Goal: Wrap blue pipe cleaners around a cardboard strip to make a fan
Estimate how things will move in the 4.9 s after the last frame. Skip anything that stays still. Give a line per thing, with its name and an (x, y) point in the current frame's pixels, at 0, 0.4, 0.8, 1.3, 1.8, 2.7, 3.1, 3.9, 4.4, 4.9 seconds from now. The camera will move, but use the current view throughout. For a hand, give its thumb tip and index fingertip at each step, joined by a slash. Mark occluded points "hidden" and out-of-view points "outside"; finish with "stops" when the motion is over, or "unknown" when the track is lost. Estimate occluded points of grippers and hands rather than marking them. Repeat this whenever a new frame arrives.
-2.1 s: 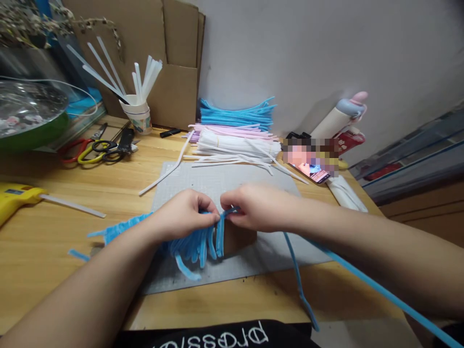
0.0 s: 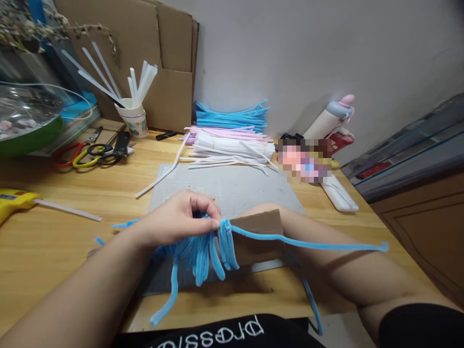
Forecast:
blue looped pipe cleaner fan: (192, 246) (191, 253) (187, 250) (183, 254) (180, 250) (178, 224) (181, 214) (185, 243) (180, 250) (180, 251)
small brown cardboard strip: (255, 238) (254, 256) (249, 247) (246, 263) (240, 247) (226, 194) (225, 184) (249, 234) (242, 247) (239, 251)
left hand: (222, 225)/(216, 231) (226, 236)/(223, 239) (219, 228)/(217, 235) (216, 237)/(219, 243) (214, 229)/(216, 235) (206, 194)/(202, 199) (201, 184)/(195, 186) (216, 217)/(212, 222) (214, 226)/(216, 233) (212, 228)/(216, 235)

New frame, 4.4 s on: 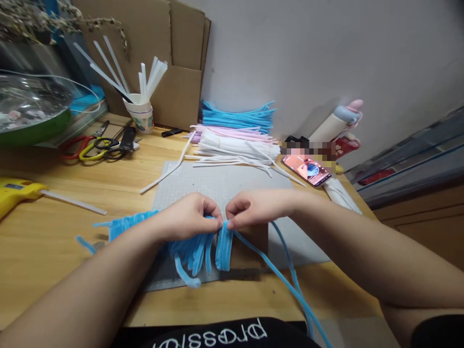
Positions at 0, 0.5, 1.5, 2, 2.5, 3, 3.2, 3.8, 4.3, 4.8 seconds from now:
blue looped pipe cleaner fan: (185, 247) (184, 249) (184, 215) (184, 208) (186, 254) (184, 252) (181, 247) (179, 244) (181, 233) (187, 232)
small brown cardboard strip: (246, 247) (243, 251) (232, 186) (234, 182) (254, 263) (249, 258) (246, 251) (240, 240) (231, 214) (233, 206)
left hand: (219, 225)/(220, 232) (217, 227)/(220, 234) (207, 184)/(202, 188) (204, 182)/(199, 185) (222, 234)/(221, 241) (220, 233)/(221, 240) (219, 226)/(218, 234) (217, 222)/(217, 229) (217, 203)/(212, 208) (219, 201)/(215, 208)
right hand: (229, 229)/(241, 228) (242, 228)/(238, 232) (235, 208)/(228, 207) (235, 214)/(231, 214) (229, 245)/(238, 241) (235, 223)/(239, 225) (239, 232)/(236, 227) (239, 217)/(237, 219) (232, 208)/(227, 205) (227, 198)/(232, 196)

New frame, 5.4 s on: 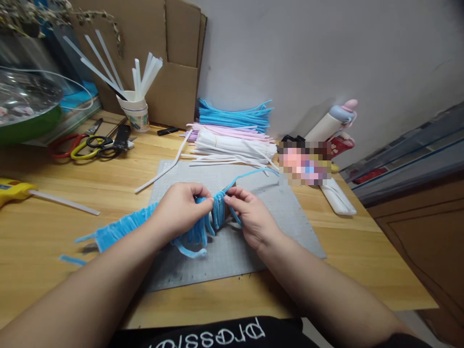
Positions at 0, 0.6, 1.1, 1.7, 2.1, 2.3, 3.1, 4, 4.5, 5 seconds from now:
blue looped pipe cleaner fan: (183, 235) (182, 232) (183, 232) (182, 235) (179, 239) (179, 241) (181, 258) (174, 243) (173, 230) (180, 225)
small brown cardboard strip: (228, 206) (227, 209) (227, 208) (233, 219) (235, 224) (240, 231) (247, 279) (232, 246) (225, 218) (230, 212)
left hand: (213, 201)/(211, 207) (212, 200)/(209, 205) (212, 201)/(210, 206) (212, 210)/(212, 215) (212, 214)/(214, 218) (214, 215)/(215, 218) (215, 244)/(218, 243) (209, 222)/(209, 226) (206, 203)/(204, 206) (211, 199)/(206, 202)
right hand: (223, 196)/(228, 192) (222, 197)/(225, 192) (224, 195)/(224, 193) (236, 204)/(226, 206) (244, 203)/(229, 215) (237, 204)/(231, 216) (243, 248)/(247, 246) (233, 215)/(231, 219) (231, 206)/(223, 205) unknown

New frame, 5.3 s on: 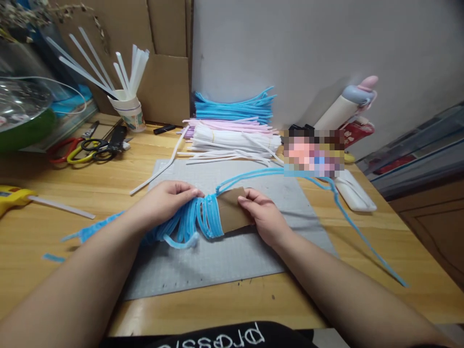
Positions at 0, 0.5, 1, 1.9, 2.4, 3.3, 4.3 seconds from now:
blue looped pipe cleaner fan: (173, 224) (163, 227) (157, 233) (161, 224) (162, 225) (161, 227) (164, 238)
small brown cardboard strip: (231, 211) (231, 220) (226, 227) (225, 185) (227, 183) (227, 197) (246, 193)
left hand: (203, 192)/(203, 197) (216, 209)/(218, 207) (216, 210)/(207, 220) (205, 182)/(200, 191) (206, 183)/(202, 191) (209, 196)/(200, 209) (189, 224)/(183, 214)
right hand: (238, 198)/(237, 200) (232, 200)/(232, 202) (230, 202)/(231, 203) (229, 212)/(209, 213) (226, 218)/(219, 208) (242, 190)/(229, 200) (213, 219)/(212, 206)

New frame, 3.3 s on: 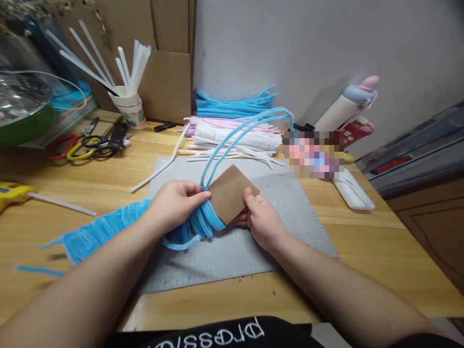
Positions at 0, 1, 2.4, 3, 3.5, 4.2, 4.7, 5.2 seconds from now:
blue looped pipe cleaner fan: (163, 224) (166, 235) (194, 225) (195, 232) (196, 234) (194, 229) (195, 230) (186, 207)
small brown cardboard strip: (231, 194) (249, 191) stops
left hand: (211, 194)/(202, 206) (190, 221)/(185, 212) (221, 205)/(219, 206) (218, 213)/(221, 216) (220, 213)/(221, 216) (219, 202)/(216, 203) (223, 208)/(219, 212) (206, 185)/(201, 184)
right hand: (243, 187)/(231, 198) (215, 216)/(214, 203) (224, 209)/(227, 211) (221, 217)/(224, 210) (224, 214)/(224, 211) (229, 203)/(227, 201) (229, 202)/(226, 198) (221, 221)/(212, 214)

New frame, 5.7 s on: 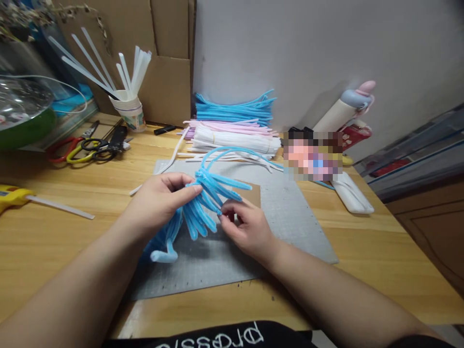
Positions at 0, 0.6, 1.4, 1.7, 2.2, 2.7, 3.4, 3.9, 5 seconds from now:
blue looped pipe cleaner fan: (185, 213) (189, 236) (196, 238) (196, 238) (196, 236) (197, 236) (199, 235) stops
left hand: (206, 190)/(199, 192) (219, 220)/(219, 220) (224, 217)/(222, 218) (224, 218)/(221, 220) (223, 216)/(220, 218) (226, 212)/(222, 217) (225, 214)/(224, 214) (226, 211)/(221, 212) (227, 212)/(224, 215)
right hand: (225, 217)/(223, 219) (221, 217)/(222, 213) (227, 211)/(228, 204) (225, 216)/(227, 204) (226, 213)/(224, 205) (225, 216)/(228, 203) (232, 215)/(230, 202) (237, 212)/(235, 200) (227, 213)/(229, 210)

